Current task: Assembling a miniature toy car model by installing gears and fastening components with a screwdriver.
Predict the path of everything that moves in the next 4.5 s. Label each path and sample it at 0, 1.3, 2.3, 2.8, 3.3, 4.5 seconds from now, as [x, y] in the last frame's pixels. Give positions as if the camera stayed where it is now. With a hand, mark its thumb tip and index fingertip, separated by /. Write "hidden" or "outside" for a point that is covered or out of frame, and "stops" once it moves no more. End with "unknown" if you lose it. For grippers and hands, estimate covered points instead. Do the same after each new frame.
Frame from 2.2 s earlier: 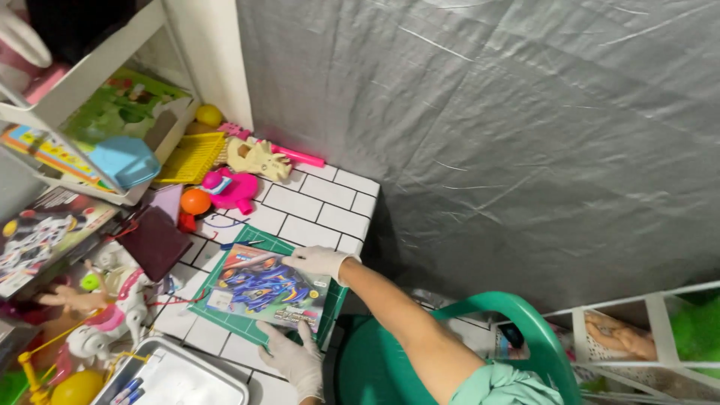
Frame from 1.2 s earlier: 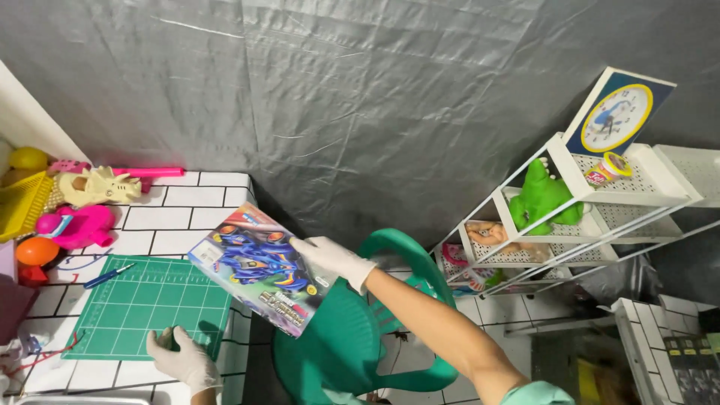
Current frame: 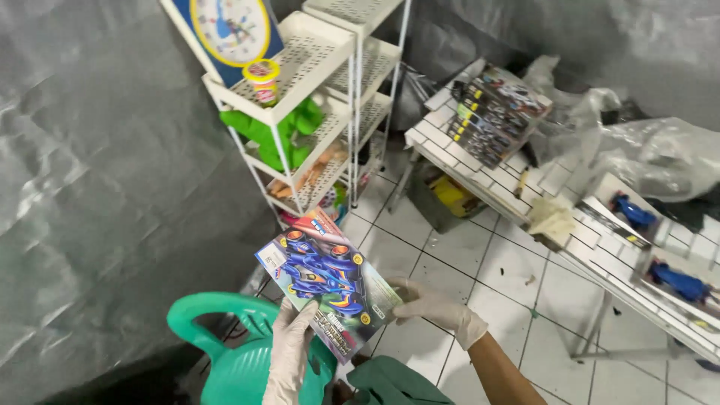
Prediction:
purple-green toy car box with blue racer art: [328, 283] [541, 120] [531, 70] [526, 80] [517, 89] [517, 89]
left hand: [317, 305]/[310, 287] [527, 96]/[517, 90] [512, 45]/[506, 52] [510, 49]/[502, 54] [503, 55]/[502, 46] [497, 31]/[500, 31]
right hand: [391, 311]/[379, 285] [584, 150]/[577, 146] [561, 75]/[562, 83] [551, 93]/[552, 99] [555, 102]/[574, 110] [490, 132]/[507, 134]

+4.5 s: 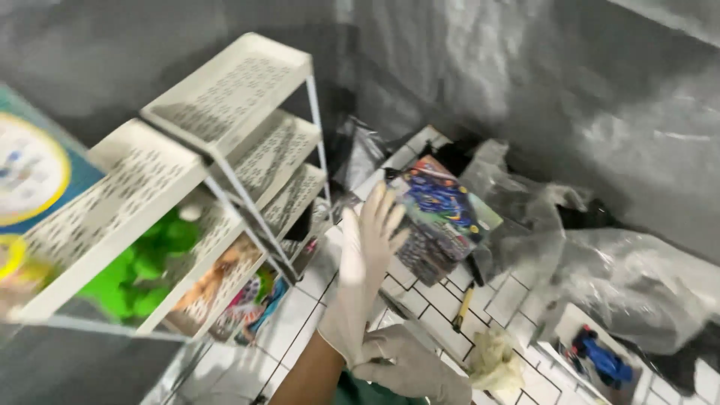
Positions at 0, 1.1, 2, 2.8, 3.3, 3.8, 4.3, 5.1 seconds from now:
left hand: [356, 215]/[382, 188] outside unknown
right hand: [352, 364]/[376, 370] outside outside outside outside outside unknown

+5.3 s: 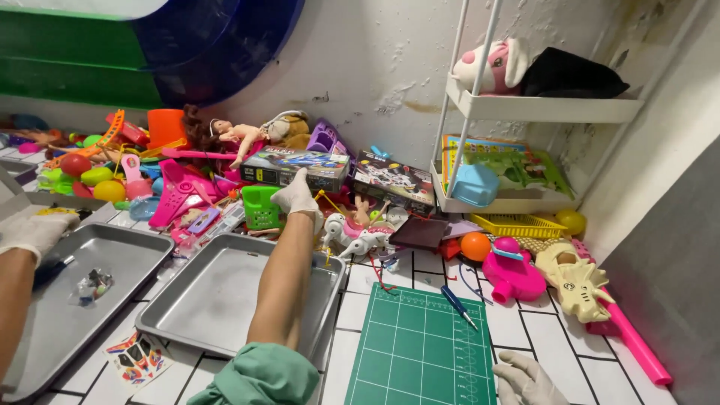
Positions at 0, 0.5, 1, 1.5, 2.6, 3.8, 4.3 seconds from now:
grey box lid with blue race car picture: [296, 166] [296, 140] [492, 297] [579, 403] [598, 402] [641, 375] [586, 356]
left hand: [305, 168]/[282, 193] [295, 146]/[279, 161] [450, 316]/[443, 295] outside/[520, 389] outside/[553, 393] outside/[530, 369] outside/[550, 368]
right hand: [521, 373]/[502, 358] [508, 367]/[501, 357] [582, 348]/[564, 326] outside/[595, 404] outside/[626, 389] outside/[705, 375] [631, 351]/[637, 323]

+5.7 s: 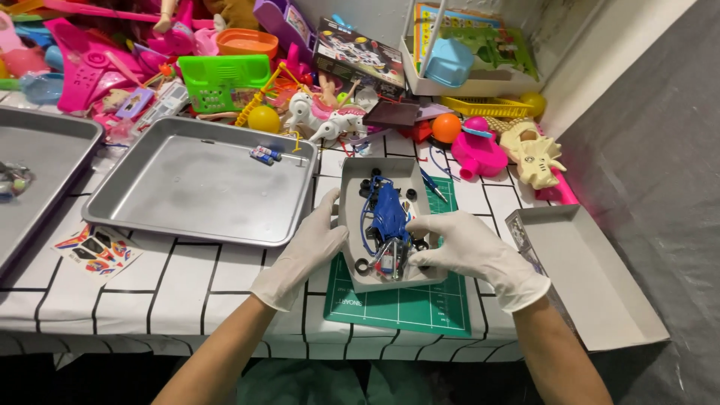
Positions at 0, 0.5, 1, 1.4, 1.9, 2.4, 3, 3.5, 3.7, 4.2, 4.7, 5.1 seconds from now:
small clear bag of motor and gears: [390, 259] [386, 242] [365, 163] [357, 170] [358, 172] [358, 173] [376, 209] hidden hidden hidden hidden hidden
blue toy car body shell: [388, 214] [388, 214] [388, 214] [387, 211] [399, 206] [403, 188] [408, 182] [394, 192] [390, 186] [392, 186] [408, 188] [405, 193]
black toy car chassis: hidden hidden [389, 239] [391, 235] [395, 230] [409, 207] [414, 194] [398, 208] [398, 208] [399, 221] stops
thin blue plastic sprue frame: [364, 223] [364, 223] [364, 223] [363, 221] [374, 216] hidden hidden hidden hidden hidden [409, 148] [407, 161]
left hand: [347, 234]/[343, 187] [382, 227]/[387, 198] [359, 155]/[365, 144] [345, 158]/[351, 151] [347, 164]/[351, 157] [346, 165]/[349, 159] [371, 199]/[375, 193] [385, 207]/[383, 179] [380, 200]/[388, 187] [386, 198]/[394, 189] [384, 189]/[392, 191] [386, 188]/[386, 165]
right hand: [420, 260]/[405, 228] [399, 240]/[396, 233] [400, 224]/[398, 190] [375, 257]/[373, 206] [399, 237]/[386, 188] [418, 208]/[411, 174] [426, 191]/[419, 169] [411, 204]/[409, 173] [410, 203]/[404, 180] [400, 200]/[400, 168] [406, 191]/[404, 166] [413, 196]/[408, 185]

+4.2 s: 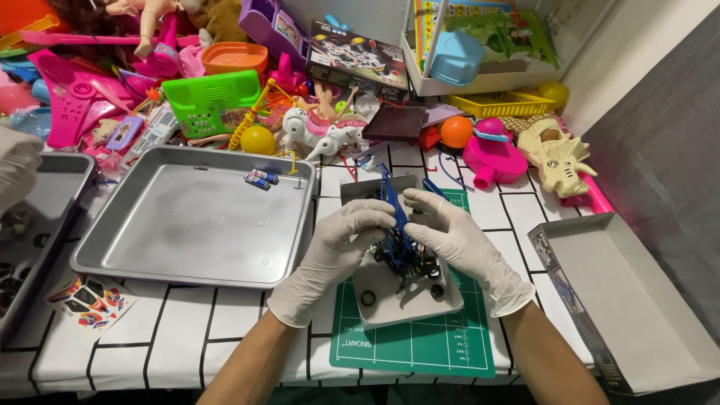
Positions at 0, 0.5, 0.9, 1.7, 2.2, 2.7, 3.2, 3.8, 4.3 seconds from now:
blue toy car body shell: [394, 214] [410, 219] [409, 221] [415, 240] [421, 235] [405, 251] [467, 213] [259, 233] [251, 226]
black toy car chassis: [403, 254] [405, 262] [403, 261] [397, 262] [401, 267] [400, 269] [383, 244] [377, 244] [372, 244]
thin blue plastic sprue frame: hidden [409, 174] [408, 185] [395, 222] [405, 204] [406, 199] [361, 156] [390, 155] [333, 152]
left hand: [387, 229]/[395, 220] [383, 224]/[391, 227] [386, 219]/[385, 191] [396, 234]/[395, 226] [402, 232]/[404, 225] [397, 226]/[396, 219] [363, 194]/[365, 186] [82, 202]/[102, 197] [349, 183]/[347, 176]
right hand: [404, 228]/[402, 189] [409, 222]/[406, 189] [418, 223]/[412, 210] [400, 236]/[400, 229] [400, 244]/[402, 233] [412, 239]/[392, 231] [468, 216]/[453, 201] [262, 235]/[239, 234] [386, 233]/[374, 210]

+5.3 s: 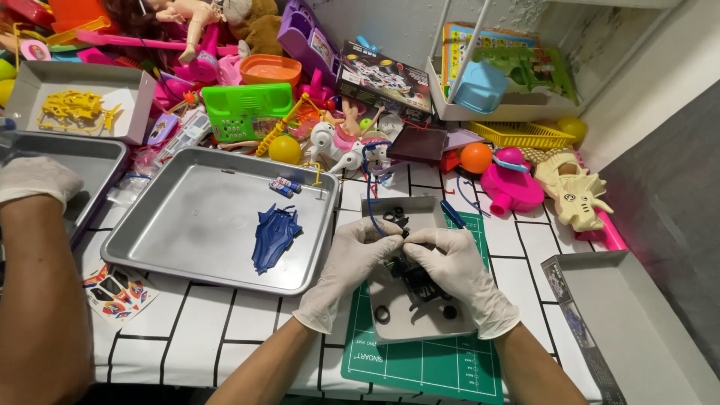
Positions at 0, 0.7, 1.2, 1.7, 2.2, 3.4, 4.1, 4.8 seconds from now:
black toy car chassis: [416, 273] [398, 259] [396, 237] [413, 270] [418, 262] [418, 269] [418, 264] [417, 273]
thin blue plastic sprue frame: [369, 186] [351, 197] [384, 169] [421, 203] hidden hidden hidden hidden
left hand: [405, 239]/[400, 228] [379, 214]/[373, 199] [396, 235]/[390, 209] [402, 246]/[406, 224] [410, 244]/[400, 200] [399, 246]/[409, 241] [392, 233]/[403, 211] [402, 246]/[415, 244]
right hand: [403, 245]/[398, 242] [406, 266]/[396, 267] [303, 249]/[284, 239] [455, 178]/[454, 157] [424, 219]/[417, 207] [431, 259]/[418, 257] [431, 230]/[422, 229] [418, 242]/[413, 254]

